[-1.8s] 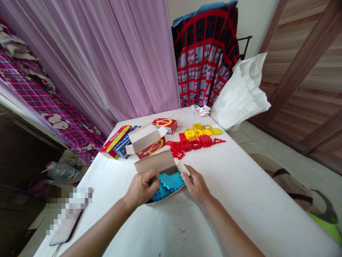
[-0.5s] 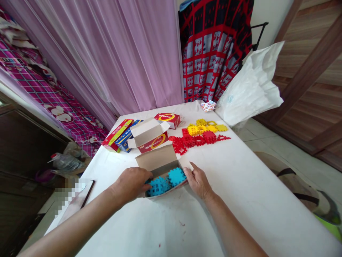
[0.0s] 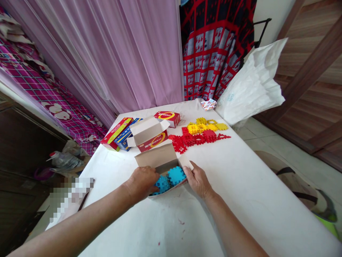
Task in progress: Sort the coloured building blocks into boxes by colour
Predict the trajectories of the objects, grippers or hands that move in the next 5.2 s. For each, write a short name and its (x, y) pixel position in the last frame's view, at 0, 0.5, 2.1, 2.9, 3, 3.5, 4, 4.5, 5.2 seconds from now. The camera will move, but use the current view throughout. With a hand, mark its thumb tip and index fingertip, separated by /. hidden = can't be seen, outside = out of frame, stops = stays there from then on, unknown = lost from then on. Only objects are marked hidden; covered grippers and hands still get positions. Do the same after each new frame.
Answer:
left hand: (157, 190)/(156, 182) (164, 184)/(160, 178) (141, 187)/(145, 185) (157, 191)/(158, 192) (157, 191)/(159, 191) (152, 190)/(155, 185) (157, 189)/(160, 181) (146, 185)/(149, 184) (154, 183)/(153, 181)
right hand: (184, 166)/(183, 169) (184, 166)/(184, 171) (183, 167)/(182, 174) (183, 167)/(186, 179) (183, 167)/(188, 180) (183, 167)/(183, 174) stops

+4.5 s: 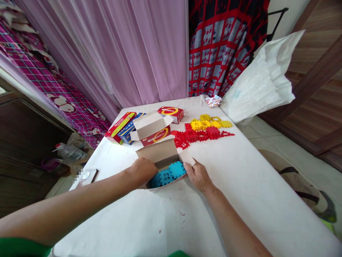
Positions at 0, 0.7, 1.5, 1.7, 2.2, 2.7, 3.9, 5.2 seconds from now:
left hand: (149, 177)/(151, 176) (156, 176)/(156, 174) (156, 175)/(154, 175) (155, 174)/(154, 175) (157, 169)/(154, 172) (156, 172)/(153, 173) (158, 182)/(153, 178) (140, 174)/(140, 174)

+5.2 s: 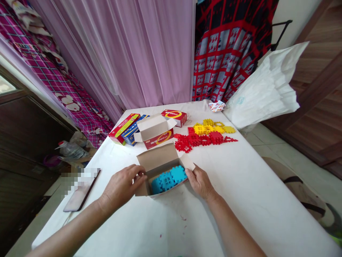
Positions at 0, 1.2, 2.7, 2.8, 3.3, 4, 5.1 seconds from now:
open cardboard box: (163, 171) (171, 163) stops
bunch of blue building blocks: (168, 180) (188, 168) (185, 168) (186, 168) (172, 172) (172, 173) (175, 171)
left hand: (144, 176)/(143, 176) (153, 169)/(160, 165) (154, 169)/(161, 166) (154, 169)/(161, 166) stops
right hand: (186, 168)/(183, 169) (165, 179)/(166, 178) (162, 169)/(161, 169) (164, 169)/(163, 169) (178, 164)/(174, 163) (170, 170)/(165, 170) (184, 164)/(182, 166)

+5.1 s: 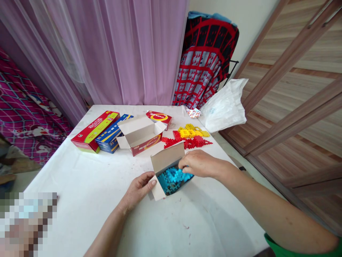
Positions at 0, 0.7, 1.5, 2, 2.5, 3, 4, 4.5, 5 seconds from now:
bunch of blue building blocks: (174, 179) (171, 178) (176, 176) (174, 177) (175, 177) (173, 177) (170, 179) (170, 179) (167, 180)
right hand: (184, 170)/(181, 172) (176, 171)/(175, 172) (189, 162)/(181, 164) (190, 172)/(179, 166) (189, 176)/(182, 169) (185, 176)/(177, 165) (176, 181)/(172, 171) (174, 182)/(169, 173) (170, 183)/(172, 182)

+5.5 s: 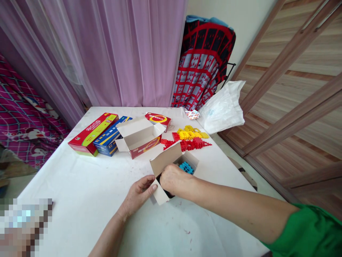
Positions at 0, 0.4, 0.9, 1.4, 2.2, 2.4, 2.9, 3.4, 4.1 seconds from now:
open cardboard box: (171, 171) (171, 171) (171, 171) (170, 172) (174, 169) (174, 171) (177, 167) stops
bunch of blue building blocks: (184, 169) (184, 169) (183, 170) (174, 179) (182, 174) stops
left hand: (156, 186)/(159, 180) (156, 186)/(158, 180) (156, 186)/(159, 180) (157, 186)/(159, 181) (180, 181)/(176, 176) (181, 178)/(178, 176) (177, 178)/(175, 172) (175, 181)/(178, 173) (176, 185)/(173, 177)

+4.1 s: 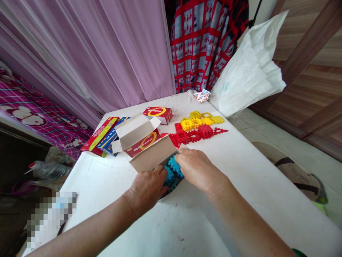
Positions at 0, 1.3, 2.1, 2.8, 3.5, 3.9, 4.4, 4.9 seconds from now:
left hand: (166, 186)/(165, 177) (154, 191)/(167, 179) (163, 192)/(157, 184) (164, 188)/(163, 182) (161, 181)/(162, 178) (170, 163)/(169, 166) stops
right hand: (185, 162)/(180, 166) (184, 162)/(179, 165) (182, 166)/(177, 168) (190, 169)/(185, 172) (190, 162)/(190, 165) (189, 161)/(191, 163) (190, 160)/(190, 162) (193, 160)/(190, 164)

